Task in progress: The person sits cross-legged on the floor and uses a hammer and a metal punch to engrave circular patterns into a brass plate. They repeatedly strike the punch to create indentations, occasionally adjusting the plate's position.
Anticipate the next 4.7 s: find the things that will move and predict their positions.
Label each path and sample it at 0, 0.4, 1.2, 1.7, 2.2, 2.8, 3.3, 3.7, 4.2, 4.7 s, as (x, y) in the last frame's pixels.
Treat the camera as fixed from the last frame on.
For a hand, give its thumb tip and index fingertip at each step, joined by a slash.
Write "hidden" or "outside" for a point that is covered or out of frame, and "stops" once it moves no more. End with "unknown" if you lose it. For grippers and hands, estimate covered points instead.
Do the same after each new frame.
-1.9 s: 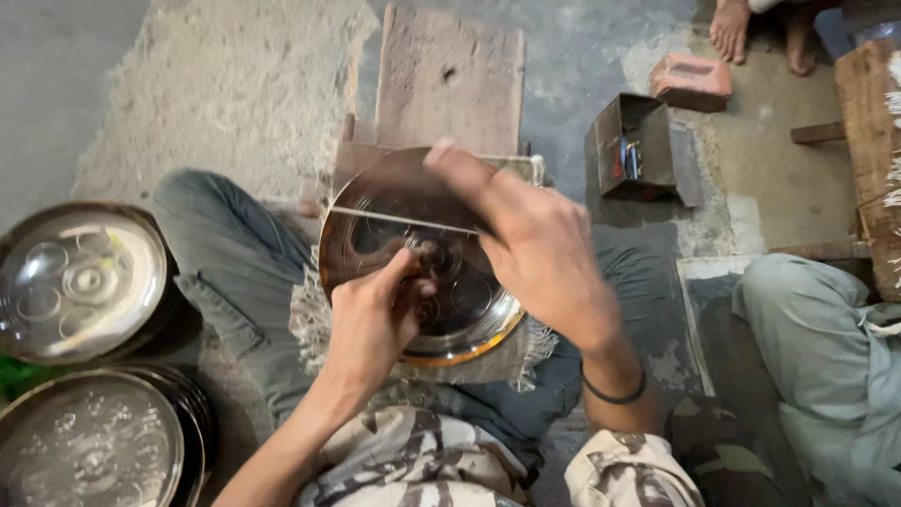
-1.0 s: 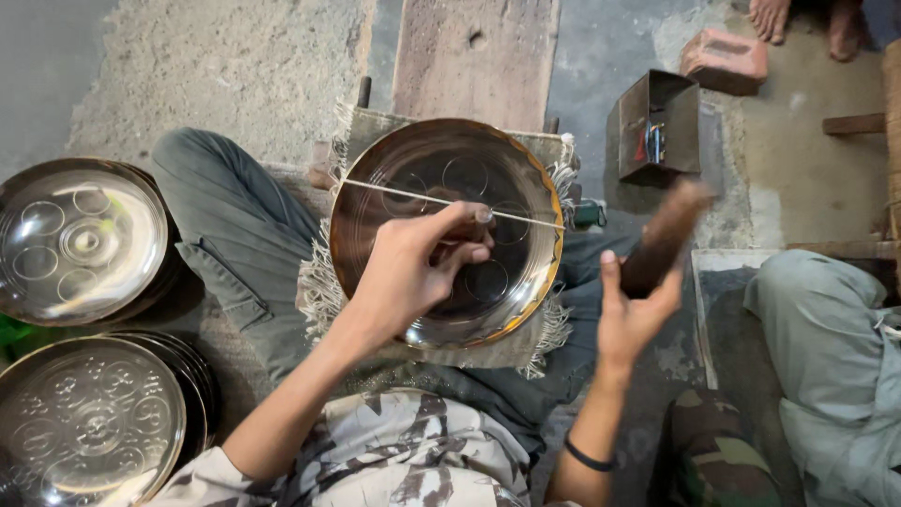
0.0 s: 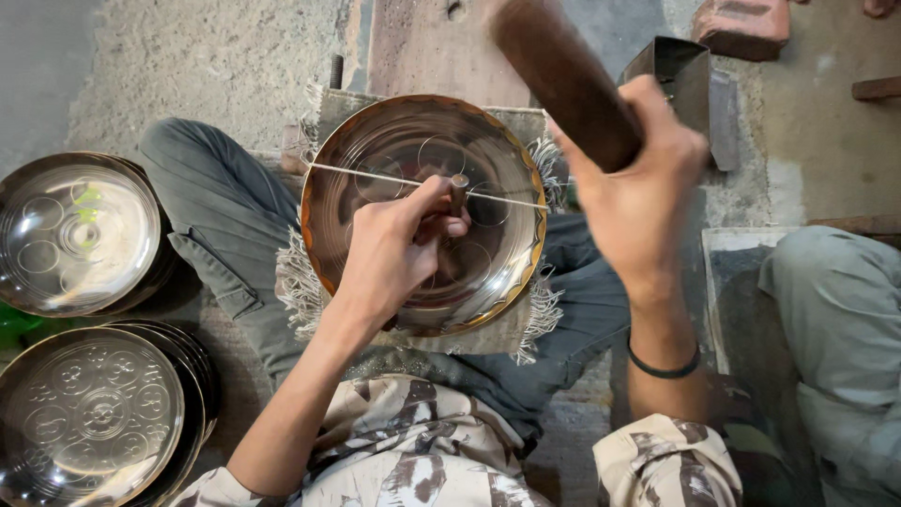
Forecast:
dark wooden mallet stick: (566, 82) (451, 164) (551, 188) (629, 238) (601, 196) (498, 199) (430, 134) (447, 201) (401, 183) (414, 128)
small metal punch: (456, 194) (458, 208) (417, 207) (470, 218) (488, 233) (460, 222) (427, 209) (401, 246) (400, 244) (403, 222)
left hand: (430, 233)/(457, 193) (450, 230)/(459, 207) (424, 236)/(428, 211) (430, 257)/(467, 227) (440, 261)/(487, 223) (446, 242)/(457, 222) (412, 244)/(429, 204) (416, 249)/(415, 212) (422, 242)/(412, 225) (425, 234)/(413, 208)
right hand: (562, 132)/(586, 104) (534, 162)/(522, 130) (565, 229)/(588, 208) (581, 269)/(600, 260) (605, 236)/(649, 194) (554, 235)/(544, 155) (483, 166)/(436, 61) (547, 207)/(462, 141) (523, 182)/(426, 124) (493, 189)/(473, 92)

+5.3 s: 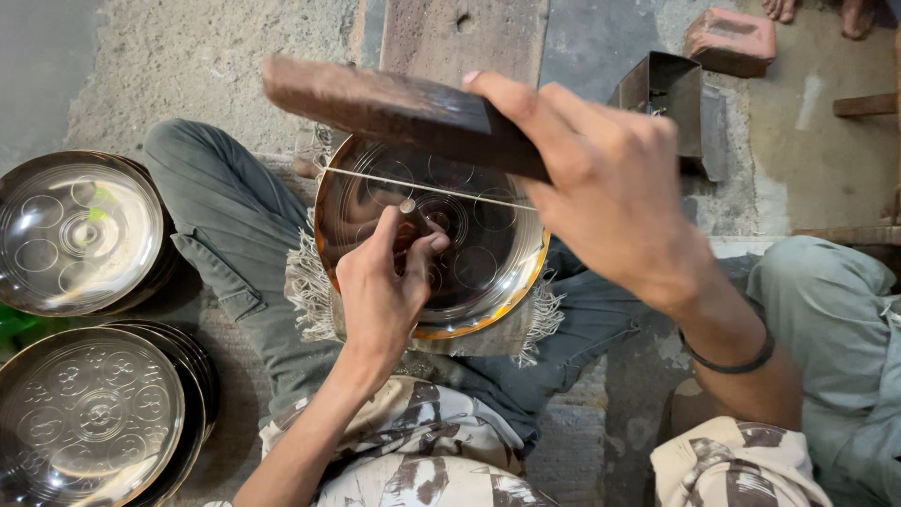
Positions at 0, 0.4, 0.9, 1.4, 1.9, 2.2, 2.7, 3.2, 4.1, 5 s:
dark wooden mallet stick: (411, 115) (442, 191) (461, 95) (467, 141) (486, 163) (488, 199) (473, 196) (593, 183) (601, 194) (600, 210)
small metal punch: (407, 220) (410, 234) (423, 211) (438, 206) (459, 211) (461, 227) (460, 231) (371, 229) (307, 118) (303, 163)
left hand: (430, 236)/(419, 225) (431, 233)/(428, 217) (431, 232)/(432, 206) (429, 241)/(435, 218) (433, 243)/(454, 215) (437, 242)/(460, 222) (426, 252)/(453, 229) (383, 226)/(385, 205) (324, 122)/(328, 101) (332, 183)/(326, 173)
right hand: (482, 149)/(457, 69) (532, 184)/(454, 133) (522, 141)/(511, 60) (546, 183)/(496, 101) (554, 229)/(525, 151) (535, 219)/(516, 153) (548, 239)/(523, 180) (537, 235)/(570, 234) (543, 248)/(567, 226) (566, 259)/(600, 234)

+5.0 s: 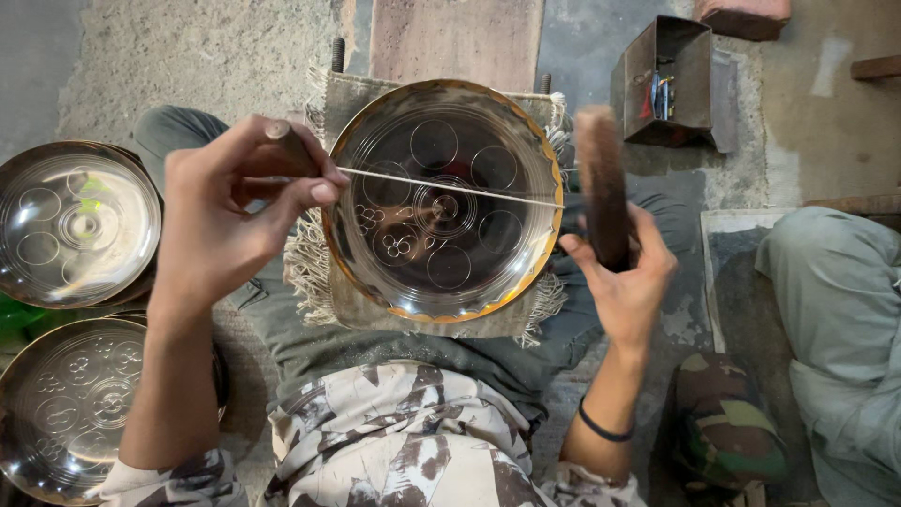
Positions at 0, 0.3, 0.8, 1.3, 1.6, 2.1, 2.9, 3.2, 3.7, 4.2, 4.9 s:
dark wooden mallet stick: (602, 187) (605, 232) (597, 228) (517, 250) (581, 235) (489, 221) (432, 204) (466, 156) (441, 146) (422, 197) (512, 244)
small metal punch: (294, 148) (427, 237) (461, 235) (464, 249) (469, 252) (432, 237) (391, 243) (429, 224) (424, 225) (423, 241) (469, 255)
left hand: (325, 168)/(319, 157) (431, 272)/(437, 237) (410, 256)/(455, 229) (419, 266)/(468, 244) (424, 272)/(457, 253) (406, 264)/(430, 233) (407, 259)/(401, 242) (412, 255)/(420, 234) (411, 257)/(421, 230) (411, 264)/(424, 239) (414, 283)/(465, 245)
right hand: (568, 239)/(603, 212) (558, 254)/(593, 232) (567, 281)/(641, 227) (537, 295)/(573, 241) (536, 299)/(576, 243) (537, 253)/(537, 187) (519, 238)/(452, 157) (499, 230)/(508, 127) (488, 197)/(468, 111) (498, 227)/(443, 151) (535, 294)/(558, 228)

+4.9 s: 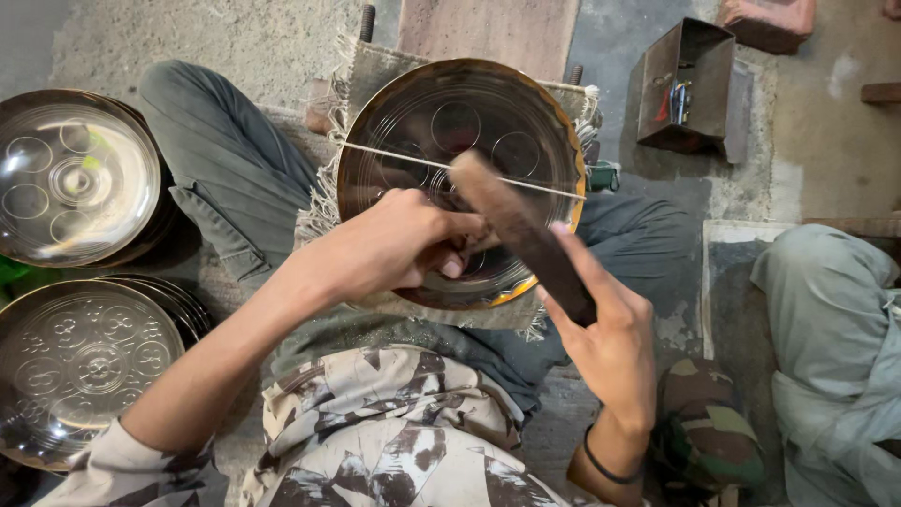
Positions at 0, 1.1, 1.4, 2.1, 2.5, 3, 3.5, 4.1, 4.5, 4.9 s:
dark wooden mallet stick: (524, 237) (445, 190) (526, 195) (577, 264) (537, 274) (619, 229) (570, 185) (440, 145) (491, 193) (532, 254)
small metal punch: (479, 244) (448, 235) (480, 231) (502, 270) (494, 277) (491, 246) (436, 207) (431, 209) (458, 223) (487, 250)
left hand: (421, 268)/(476, 233) (428, 251)/(447, 222) (435, 265)/(477, 231) (444, 278)/(494, 264) (455, 284)/(496, 269) (426, 265)/(489, 237) (425, 240)/(435, 200) (427, 239)/(432, 208) (431, 251)/(459, 218) (448, 267)/(493, 240)
right hand: (542, 289)/(573, 224) (525, 214)/(482, 134) (557, 249)/(568, 172) (549, 313)/(589, 281) (539, 314)/(589, 283) (566, 292)/(615, 235) (541, 257)/(592, 199) (506, 188)/(481, 97) (536, 238)/(554, 152) (550, 307)/(594, 251)

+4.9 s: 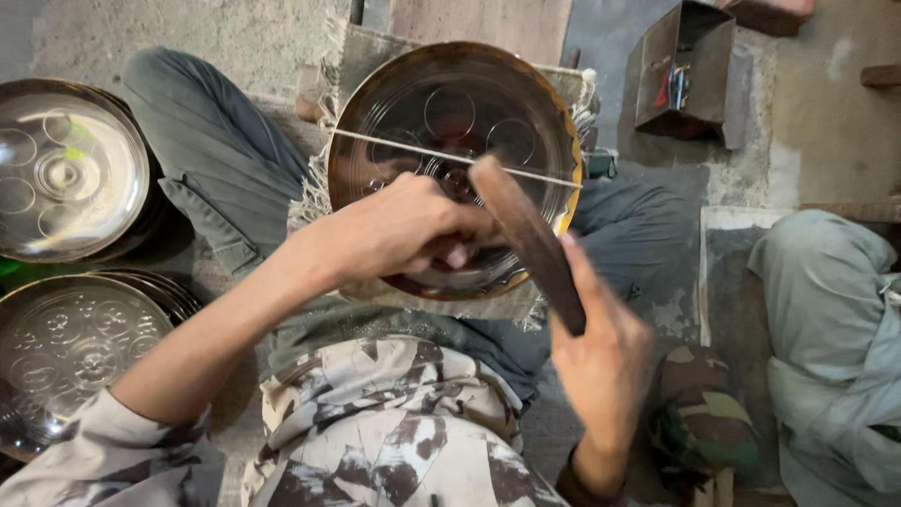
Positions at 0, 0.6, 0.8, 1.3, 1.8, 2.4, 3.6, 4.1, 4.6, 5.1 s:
dark wooden mallet stick: (529, 244) (598, 265) (570, 278) (631, 226) (568, 250) (556, 262) (420, 166) (442, 108) (408, 160) (450, 177)
small metal punch: (484, 241) (494, 263) (491, 262) (485, 229) (473, 232) (478, 243) (396, 205) (397, 202) (402, 207) (421, 207)
left hand: (444, 258)/(490, 230) (462, 261)/(507, 255) (450, 257)/(487, 251) (424, 253)/(484, 216) (413, 246)/(471, 221) (425, 255)/(485, 236) (403, 231)/(397, 210) (404, 222)/(392, 206) (408, 228)/(399, 218) (405, 234)/(421, 200)
right hand: (548, 297)/(592, 240) (545, 311)/(613, 276) (540, 310)/(604, 277) (555, 295)/(606, 239) (530, 309)/(588, 261) (533, 308)/(594, 263) (517, 208)/(430, 117) (492, 188)/(492, 67) (531, 210)/(441, 117) (524, 228)/(480, 139)

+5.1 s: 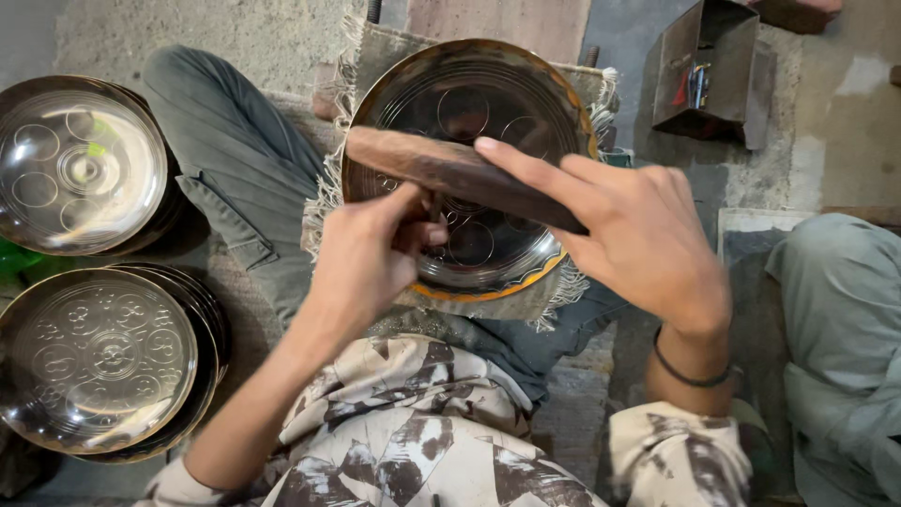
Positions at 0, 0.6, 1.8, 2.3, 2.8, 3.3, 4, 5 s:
dark wooden mallet stick: (465, 176) (595, 236) (519, 191) (469, 153) (424, 154) (466, 162) (617, 249) (577, 211)
small metal punch: (434, 206) (499, 232) (461, 205) (418, 193) (404, 205) (446, 205) (509, 238) (502, 232)
left hand: (418, 232)/(434, 199) (443, 244)/(491, 228) (433, 230)/(452, 205) (417, 221)/(416, 195) (424, 217)/(412, 203) (432, 222)/(441, 204) (456, 242)/(512, 228) (442, 243)/(510, 221)
right hand: (537, 228)/(496, 138) (549, 298)/(612, 250) (558, 230)/(582, 167) (525, 217)/(512, 129) (493, 204)/(458, 111) (512, 206)/(494, 103) (547, 306)/(611, 258) (569, 274)/(635, 215)

